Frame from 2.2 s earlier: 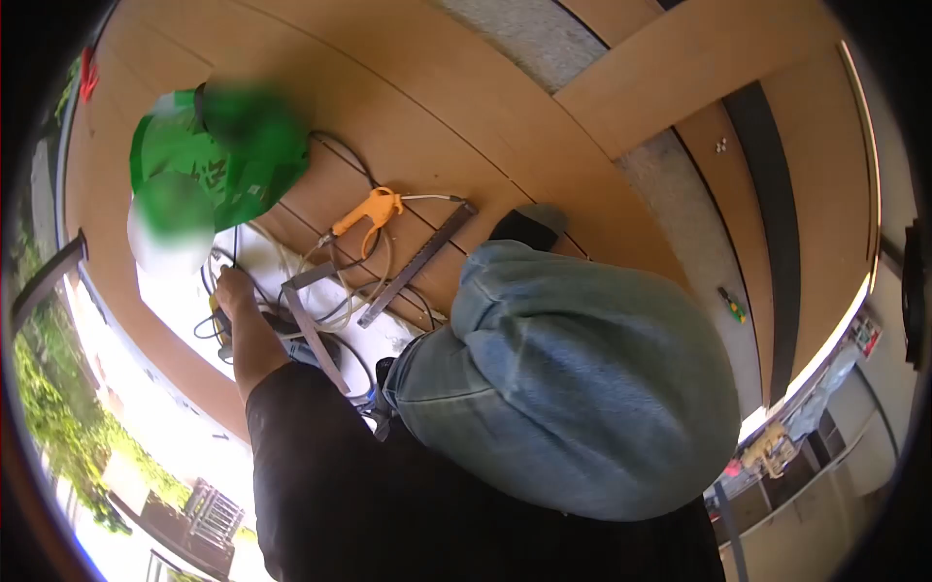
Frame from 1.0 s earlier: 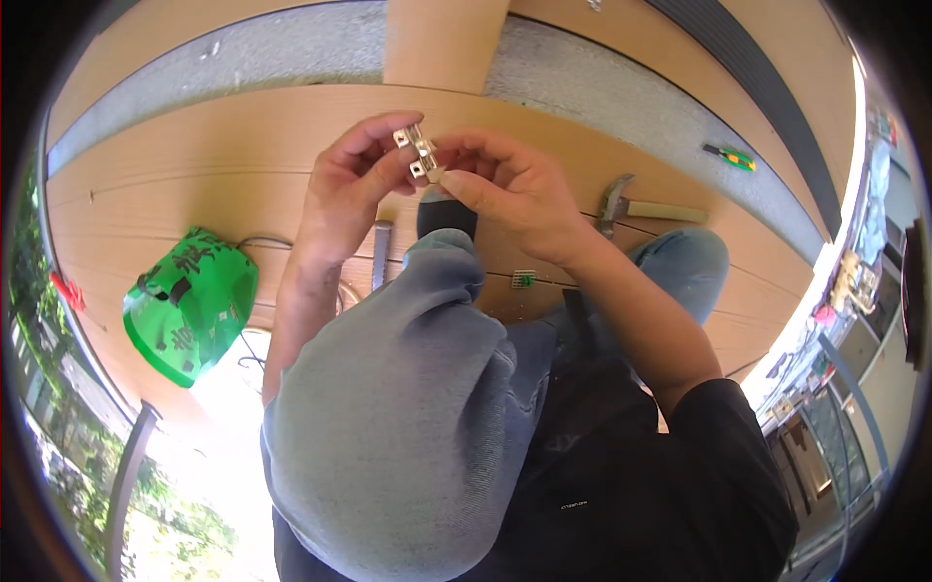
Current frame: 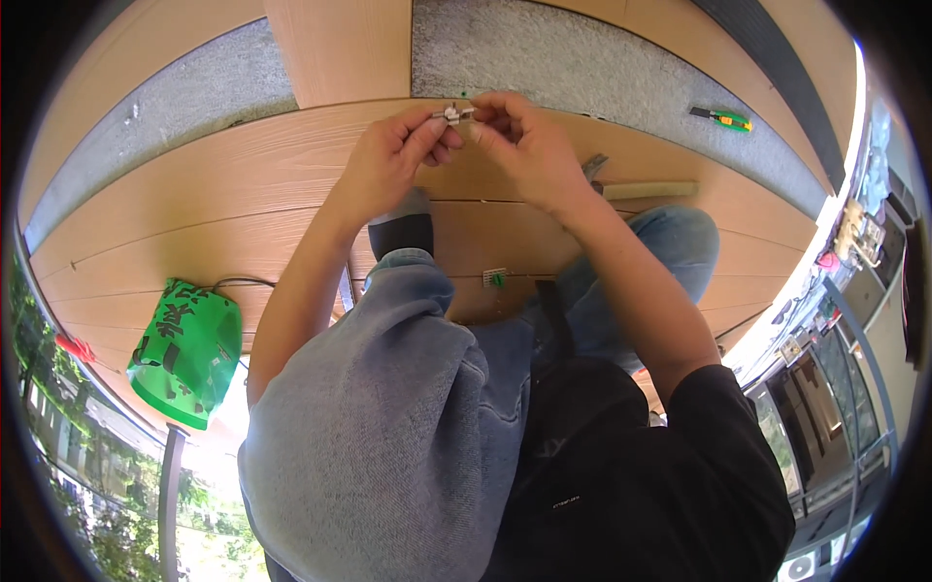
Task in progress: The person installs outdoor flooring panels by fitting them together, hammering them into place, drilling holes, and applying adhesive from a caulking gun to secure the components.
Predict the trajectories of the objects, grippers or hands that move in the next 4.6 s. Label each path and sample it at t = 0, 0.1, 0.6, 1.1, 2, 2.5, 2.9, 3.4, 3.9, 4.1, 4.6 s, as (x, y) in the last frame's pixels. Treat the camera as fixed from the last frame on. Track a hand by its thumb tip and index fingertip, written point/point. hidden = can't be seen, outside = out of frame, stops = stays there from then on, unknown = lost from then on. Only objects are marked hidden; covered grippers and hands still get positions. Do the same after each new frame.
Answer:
claw hammer with yellowish handle: (626, 191) (626, 191) (626, 191) (626, 191) (626, 191) (620, 189) (590, 92) (507, 50) (510, 48) (517, 53) (550, 138)
small metal decking clip: (453, 115) (459, 94) (460, 93) (464, 92) (457, 79) (467, 90) (458, 90) (461, 93) (461, 92) (462, 93) (473, 96)
left hand: (444, 126)/(457, 116) (449, 103)/(461, 101) (446, 99)/(440, 89) (449, 94)/(442, 93) (445, 77)/(441, 75) (450, 91)/(450, 78) (438, 102)/(429, 90) (434, 108)/(426, 104) (437, 113)/(424, 105) (436, 110)/(428, 101) (448, 91)/(453, 88)
right hand: (471, 131)/(477, 104) (481, 107)/(484, 98) (477, 96)/(478, 92) (481, 95)/(478, 91) (471, 81)/(477, 84) (631, 196)/(628, 177) (587, 111)/(589, 76) (507, 72)/(505, 49) (507, 69)/(508, 45) (518, 74)/(522, 52) (527, 102)/(521, 102)

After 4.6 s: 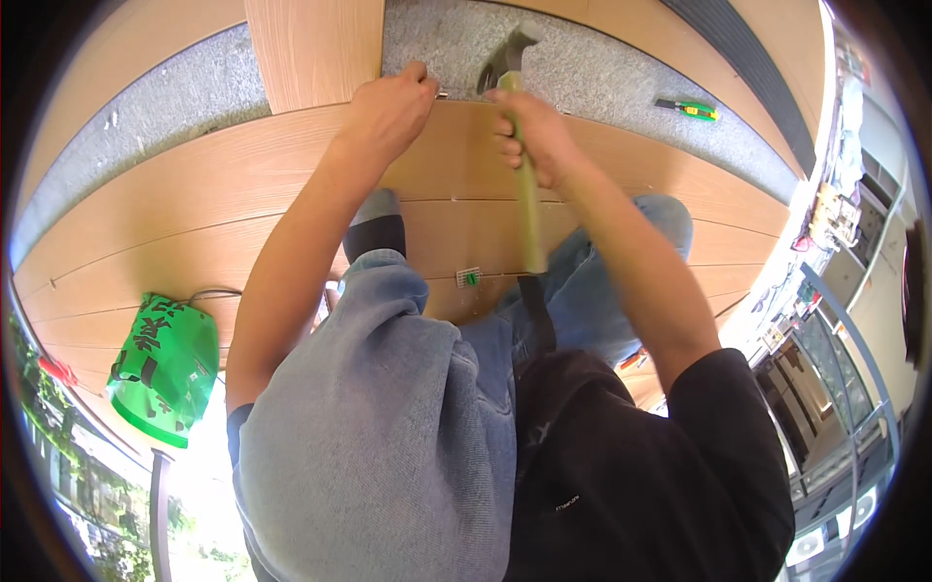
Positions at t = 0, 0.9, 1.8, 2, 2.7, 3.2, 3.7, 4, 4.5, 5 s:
claw hammer with yellowish handle: (518, 131) (498, 127) (513, 127) (517, 131) (518, 116) (528, 43) (486, 37) (483, 33) (471, 47) (497, 52)
left hand: (417, 91)/(422, 88) (427, 97)/(430, 91) (419, 95)/(427, 90) (418, 90)/(420, 92) (420, 98)/(420, 94) (395, 141)/(410, 107) (412, 185)/(416, 130) (414, 187)/(416, 129) (416, 186)/(419, 127) (414, 180)/(420, 130)
right hand: (494, 97)/(488, 99) (494, 138)/(479, 152) (516, 144)/(500, 157) (517, 142)/(499, 156) (498, 156)/(484, 163) (528, 74)/(520, 32) (509, 66)/(480, 32) (513, 59)/(480, 30) (507, 76)/(467, 47) (530, 80)/(498, 51)

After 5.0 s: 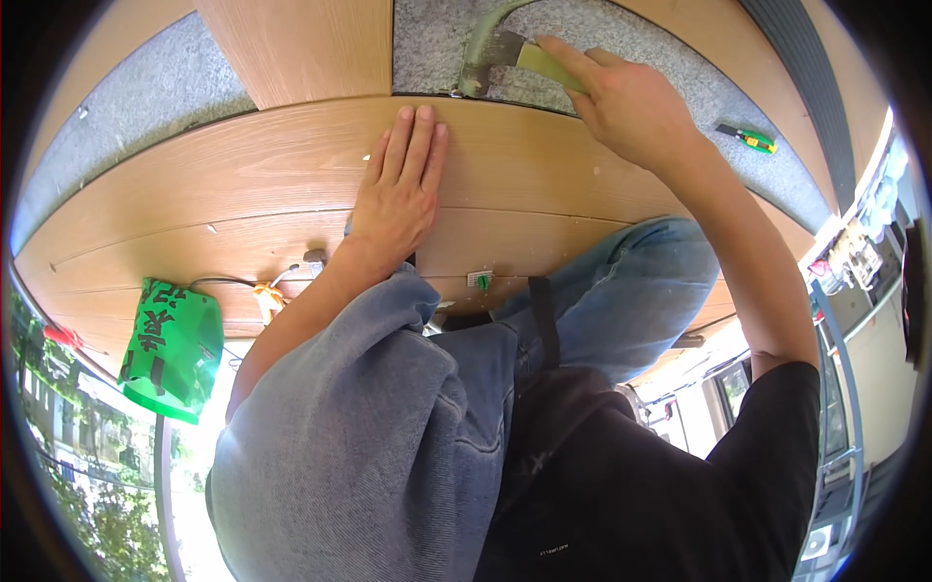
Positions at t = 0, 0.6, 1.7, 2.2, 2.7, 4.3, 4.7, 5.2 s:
claw hammer with yellowish handle: (550, 65) (554, 68) (738, 236) (731, 224) (726, 214) (706, 215) (724, 247) (673, 63)
left hand: (428, 183)/(439, 128) (429, 151)/(439, 126) (320, 223)/(305, 185) (347, 313)/(345, 295) (220, 339)/(225, 336) (82, 495)/(82, 487) unknown
right hand: (582, 88)/(548, 45) (587, 90)/(551, 47) (719, 245)/(735, 226) (702, 230)/(715, 214) (715, 212)/(729, 197) (697, 232)/(704, 204) (716, 248)/(716, 233) outside

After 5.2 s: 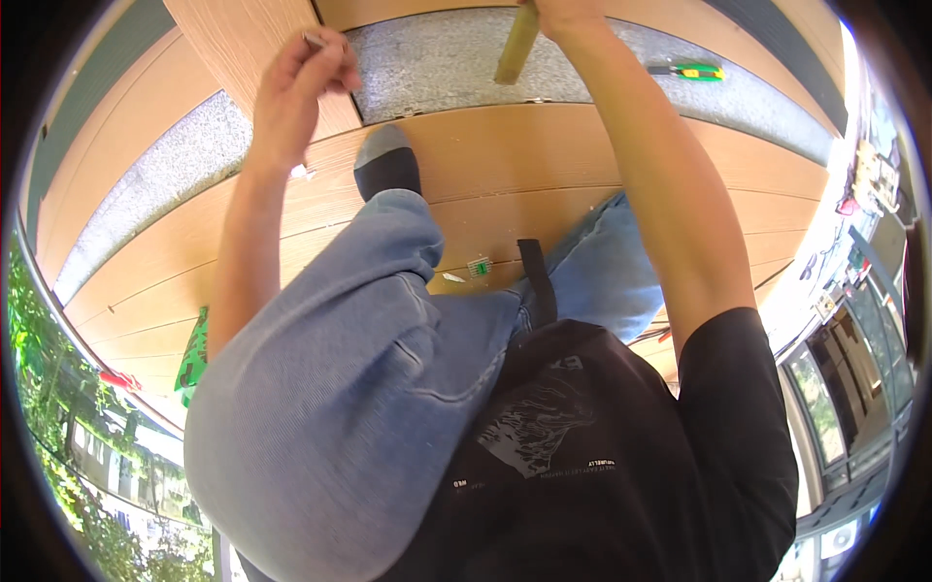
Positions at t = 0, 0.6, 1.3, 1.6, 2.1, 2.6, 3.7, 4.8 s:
claw hammer with yellowish handle: (524, 26) (461, 51) (444, 49) (445, 54) (450, 2) (400, 57) (382, 60) (402, 45)
small metal screw: (315, 41) (317, 78) (359, 102) (364, 113) hidden hidden (342, 101) (383, 129)
left hand: (333, 50)/(346, 48) (329, 93)/(330, 67) (361, 112)/(361, 95) (369, 121)/(373, 101) (374, 154)/(384, 123) (380, 150)/(398, 118) (346, 105)/(349, 87) (382, 137)/(387, 121)
right hand: outside outside outside outside outside/(427, 3) outside outside/(361, 1) outside

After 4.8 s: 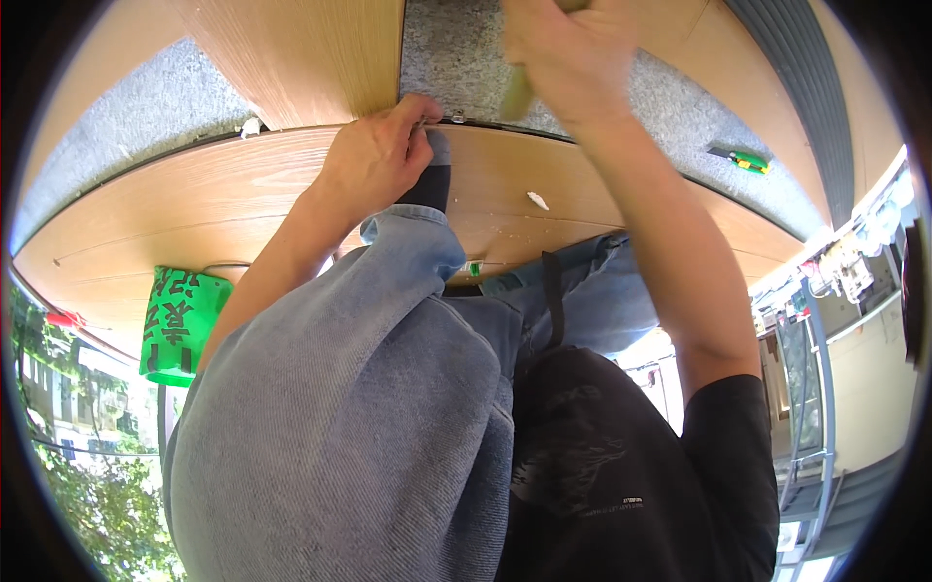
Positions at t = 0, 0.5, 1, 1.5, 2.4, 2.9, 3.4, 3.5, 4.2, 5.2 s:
claw hammer with yellowish handle: (524, 80) (540, 75) (529, 66) (648, 66) (686, 112) (632, 179) (520, 170) (527, 171) (526, 152) (535, 174)
small metal screw: (421, 122) (420, 121) (421, 122) (424, 119) (430, 111) (426, 114) (437, 108) (436, 106) (441, 106) hidden
left hand: (417, 133)/(429, 114) (417, 132)/(426, 113) (416, 132)/(426, 114) (440, 119)/(456, 94) (450, 113)/(451, 100) (449, 112)/(452, 100) (452, 111)/(454, 72) (452, 112)/(453, 72) (454, 110)/(456, 77) (435, 132)/(447, 81)
right hand: outside (550, 88)/(524, 60) (544, 78)/(529, 55) (607, 64)/(615, 43) (662, 89)/(669, 88) (591, 245)/(596, 206) (532, 227)/(540, 186) (533, 222)/(544, 180) (537, 211)/(548, 173) (532, 219)/(544, 177)

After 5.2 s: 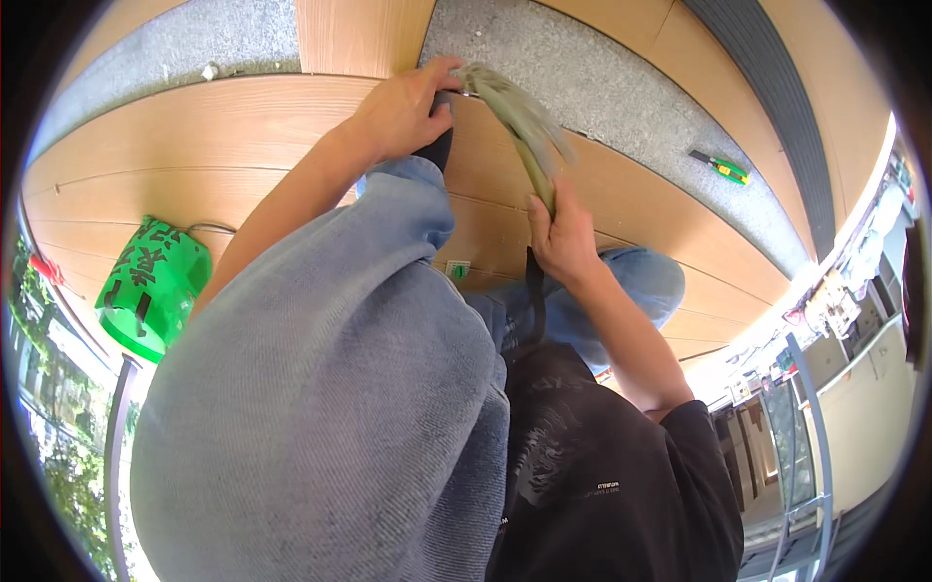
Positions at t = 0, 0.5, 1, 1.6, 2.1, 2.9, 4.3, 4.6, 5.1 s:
claw hammer with yellowish handle: (532, 157) (515, 144) (588, 94) (599, 77) (599, 77) (599, 77) hidden hidden hidden
blue and black cordless drill: hidden hidden hidden hidden hidden (298, 371) (309, 354) (276, 399) (266, 422)
left hand: (445, 106)/(463, 61) (444, 108)/(461, 63) (436, 107)/(453, 61) (220, 256)/(205, 232) (298, 295)/(297, 280) (191, 283)/(182, 269) (339, 329)/(316, 332) (296, 380)/(292, 372) (270, 393)/(273, 389)
right hand: (527, 197)/(540, 159) (523, 190)/(533, 158) (596, 138)/(604, 111) (614, 125)/(619, 102) (670, 184)/(692, 167) (644, 308)/(641, 303) (656, 186)/(662, 169) (648, 173)/(651, 157) (644, 151)/(642, 135)

